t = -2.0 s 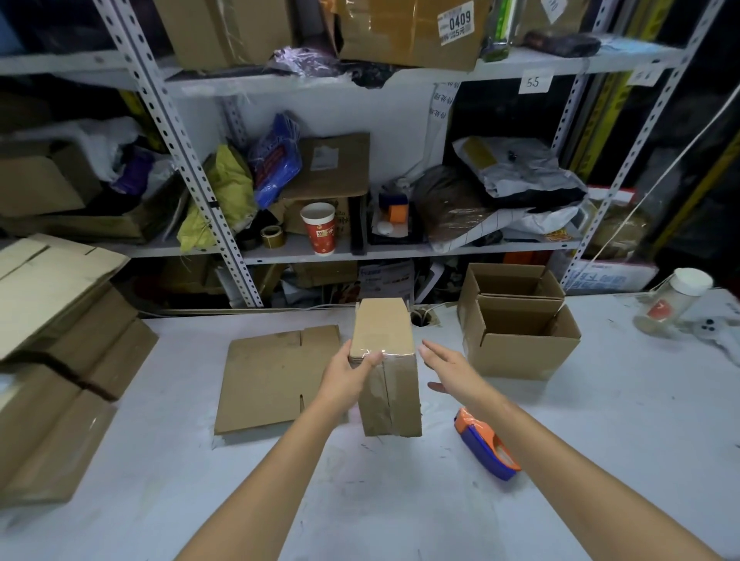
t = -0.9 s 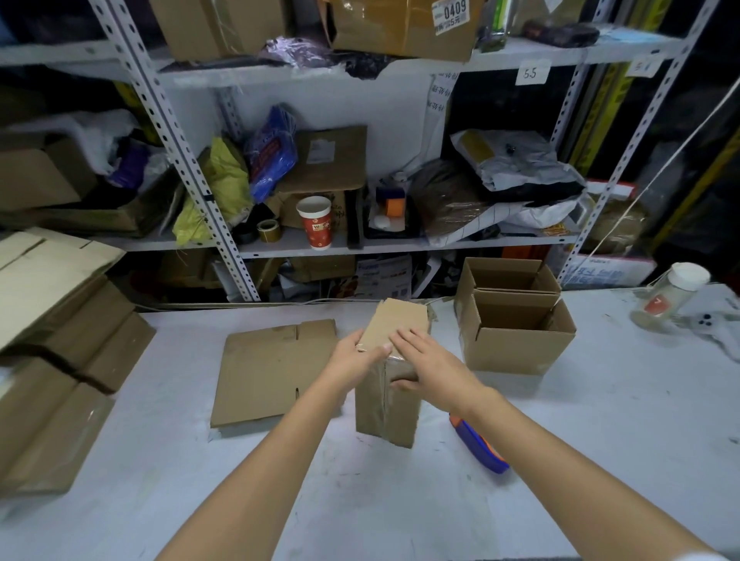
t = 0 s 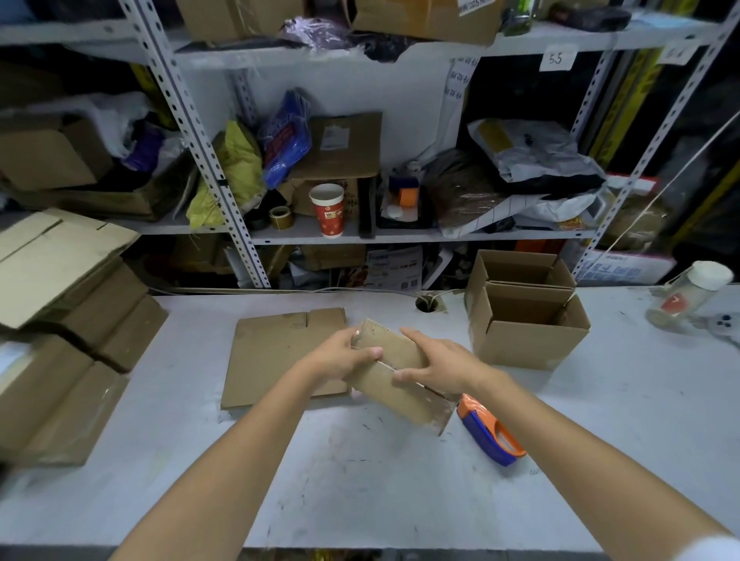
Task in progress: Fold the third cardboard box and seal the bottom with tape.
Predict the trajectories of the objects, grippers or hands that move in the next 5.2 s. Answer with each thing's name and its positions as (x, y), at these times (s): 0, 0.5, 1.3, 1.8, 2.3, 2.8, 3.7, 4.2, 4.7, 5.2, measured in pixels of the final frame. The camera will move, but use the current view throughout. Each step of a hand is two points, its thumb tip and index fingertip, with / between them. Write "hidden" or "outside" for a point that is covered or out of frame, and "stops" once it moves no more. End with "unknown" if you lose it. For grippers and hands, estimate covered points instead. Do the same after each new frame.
small brown cardboard box: (399, 377) (411, 374) (411, 399) (410, 403) (410, 403) (410, 403) (410, 403) (409, 401) (406, 400) (407, 374)
orange and blue tape dispenser: (490, 430) (490, 430) (478, 412) (476, 374) (459, 337) (515, 347) (473, 357) (451, 372) (483, 410) (486, 422)
left hand: (382, 348)/(381, 343) (404, 366)/(396, 350) (403, 394)/(393, 368) (417, 355)/(401, 327) (426, 318)/(428, 317) (350, 335)/(350, 334) (378, 349)/(357, 342) (395, 360)/(395, 349) (389, 362)/(392, 356) (389, 331)/(379, 320)
right hand: (394, 375)/(400, 329) (419, 355)/(424, 336) (473, 426)/(493, 394) (486, 378)/(477, 347) (448, 344)/(442, 305) (498, 357)/(489, 325) (454, 362)/(456, 341) (451, 382)/(454, 370) (481, 391)/(482, 389) (414, 338)/(422, 316)

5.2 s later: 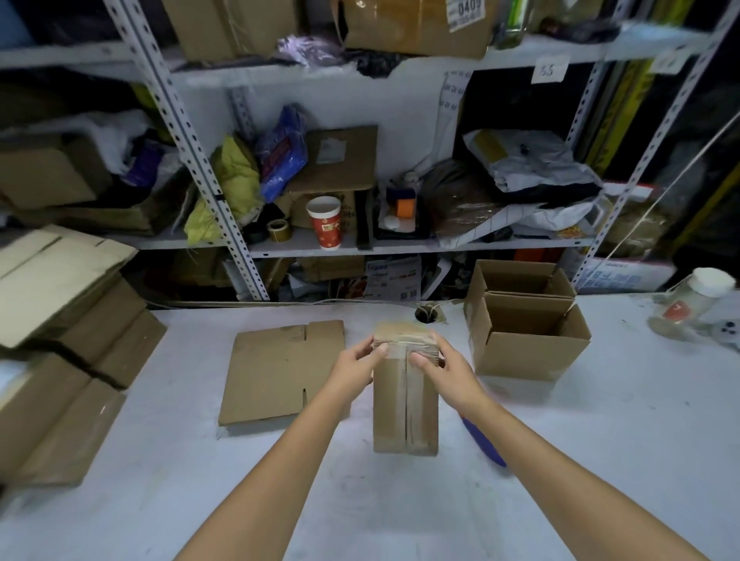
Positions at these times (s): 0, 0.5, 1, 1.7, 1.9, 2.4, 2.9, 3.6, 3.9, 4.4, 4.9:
small brown cardboard box: (406, 389) (394, 362) (381, 353) (399, 335) (400, 342) (393, 365) (387, 336) (406, 326) (387, 322) (434, 353) (547, 379)
left hand: (387, 345)/(376, 333) (381, 342)/(379, 338) (379, 333)/(369, 327) (390, 324)/(389, 310) (405, 335)/(379, 304) (389, 332)/(365, 308) (355, 344)/(344, 322) (362, 328)/(342, 305) (362, 325)/(338, 301) (389, 328)/(377, 314) (524, 360)/(494, 326)
right hand: (411, 353)/(419, 329) (408, 337)/(424, 315) (412, 334)/(418, 319) (414, 323)/(413, 310) (422, 318)/(414, 319) (406, 352)/(423, 314) (420, 337)/(428, 329) (438, 334)/(439, 341) (418, 355)/(437, 320) (451, 371)/(475, 332) (596, 379)/(603, 377)

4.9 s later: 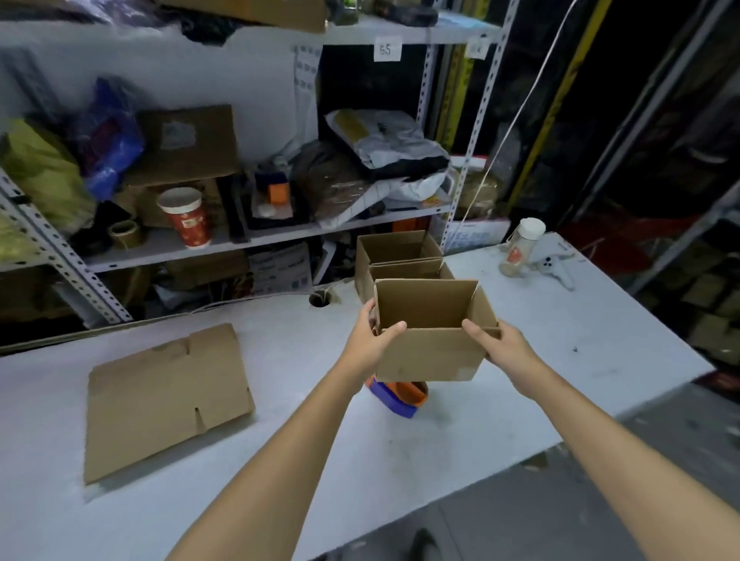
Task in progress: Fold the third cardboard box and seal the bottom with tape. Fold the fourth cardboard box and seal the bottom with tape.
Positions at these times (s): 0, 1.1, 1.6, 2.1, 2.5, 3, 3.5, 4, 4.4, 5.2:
small brown cardboard box: (431, 331) (433, 334) (437, 332) (450, 331) stops
small brown cardboard box: (169, 400) (169, 400) (169, 400) (169, 400) (169, 400) (169, 400) (175, 393) (153, 384) (178, 373) (283, 383)
left hand: (406, 317)/(378, 293) (439, 323)/(409, 304) (443, 322)/(412, 309) (403, 389)/(393, 379) (297, 535)/(292, 518) (146, 533)/(142, 524) (98, 417)/(70, 413) (83, 400)/(69, 395) (115, 391)/(90, 371) (234, 390)/(236, 382)
right hand: (463, 319)/(469, 317) (481, 309)/(480, 297) (486, 313)/(484, 297) (504, 367)/(505, 360) (391, 504)/(394, 483) (258, 455)/(268, 437) (202, 372)/(236, 350) (145, 368)/(210, 345) (183, 375)/(213, 328) (309, 390)/(309, 361)

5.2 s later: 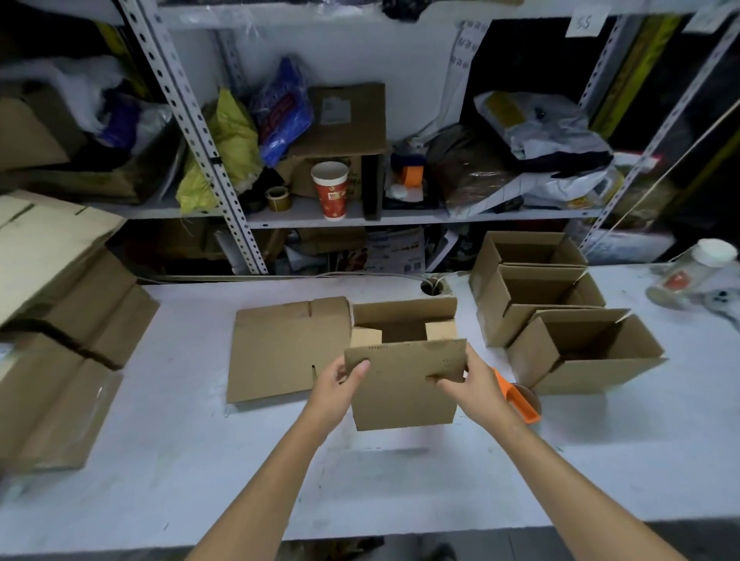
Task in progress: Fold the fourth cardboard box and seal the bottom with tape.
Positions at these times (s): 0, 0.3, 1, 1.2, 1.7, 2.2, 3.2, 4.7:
small brown cardboard box: (405, 365) (418, 380) (419, 389) (418, 391) (412, 393) (416, 391) (434, 395) (439, 403)
orange and blue tape dispenser: (517, 400) (517, 400) (517, 400) (517, 400) (517, 400) (489, 388) (461, 347) (433, 374)
left hand: (366, 361)/(369, 355) (387, 379)/(376, 366) (386, 361)/(378, 357) (385, 369)/(388, 363) (380, 369)/(375, 359) (378, 372)/(382, 364) (401, 370)/(394, 360) (361, 369)/(367, 372)
right hand: (433, 380)/(437, 351) (449, 373)/(454, 366) (446, 395)/(453, 362) (445, 387)/(475, 350) (447, 374)/(465, 349) (490, 384)/(505, 381) (462, 342)/(460, 324) (425, 378)/(417, 353)

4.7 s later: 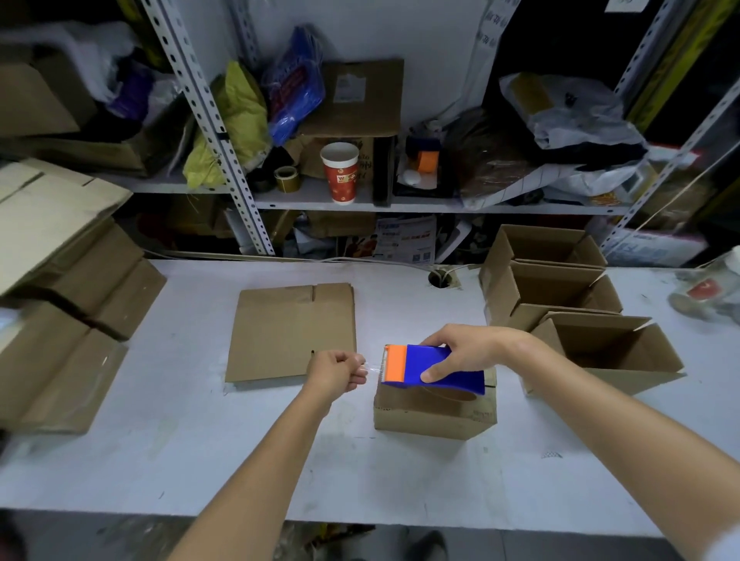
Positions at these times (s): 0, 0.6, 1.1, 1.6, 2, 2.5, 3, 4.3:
small brown cardboard box: (435, 403) (435, 403) (433, 399) (437, 397) (441, 394) (441, 389) (445, 386) (414, 401)
orange and blue tape dispenser: (431, 370) (426, 375) (436, 372) (462, 374) (488, 383) (536, 409) (531, 417) (469, 340)
left hand: (358, 359)/(364, 364) (375, 369)/(368, 362) (388, 367)/(383, 364) (389, 363)/(395, 371) (403, 363)/(402, 376) (404, 364)/(406, 366) (419, 359)/(406, 308) (427, 324)/(423, 315)
right hand: (421, 375)/(416, 348) (408, 380)/(415, 357) (419, 380)/(428, 357) (433, 380)/(438, 353) (463, 387)/(464, 356) (501, 407)/(508, 378) (503, 406)/(521, 382) (454, 347)/(448, 302)

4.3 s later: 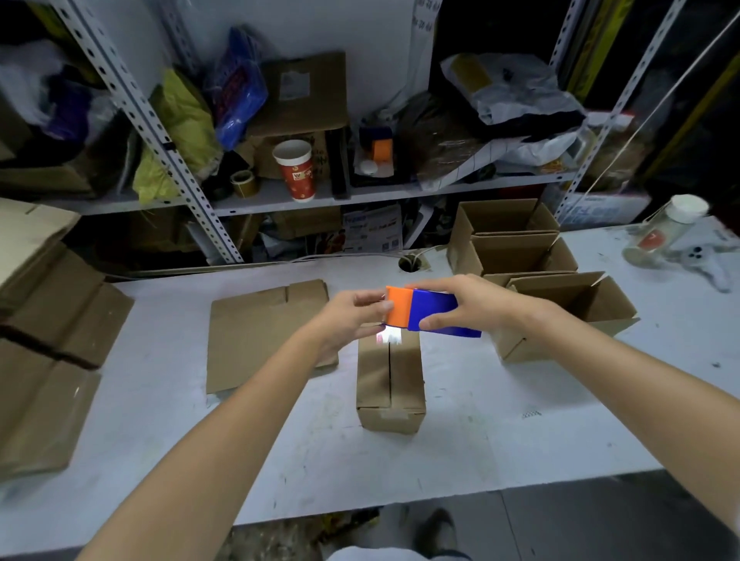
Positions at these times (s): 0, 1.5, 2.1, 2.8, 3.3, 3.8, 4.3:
small brown cardboard box: (390, 379) (383, 369) (376, 367) (387, 365) (373, 348) (369, 329) (364, 325)
orange and blue tape dispenser: (431, 312) (460, 316) (464, 338) (453, 379) stops
left hand: (392, 303)/(389, 296) (377, 324)/(376, 316) (363, 324)/(359, 317) (384, 327)/(377, 321) (369, 320)/(358, 286) (354, 287)/(352, 285) (359, 296)/(348, 282)
right hand: (419, 321)/(410, 280) (441, 323)/(438, 296) (448, 337)/(452, 311) (445, 331)/(447, 320) (391, 303)/(387, 301) (377, 294)/(381, 272) (382, 300)/(376, 285)

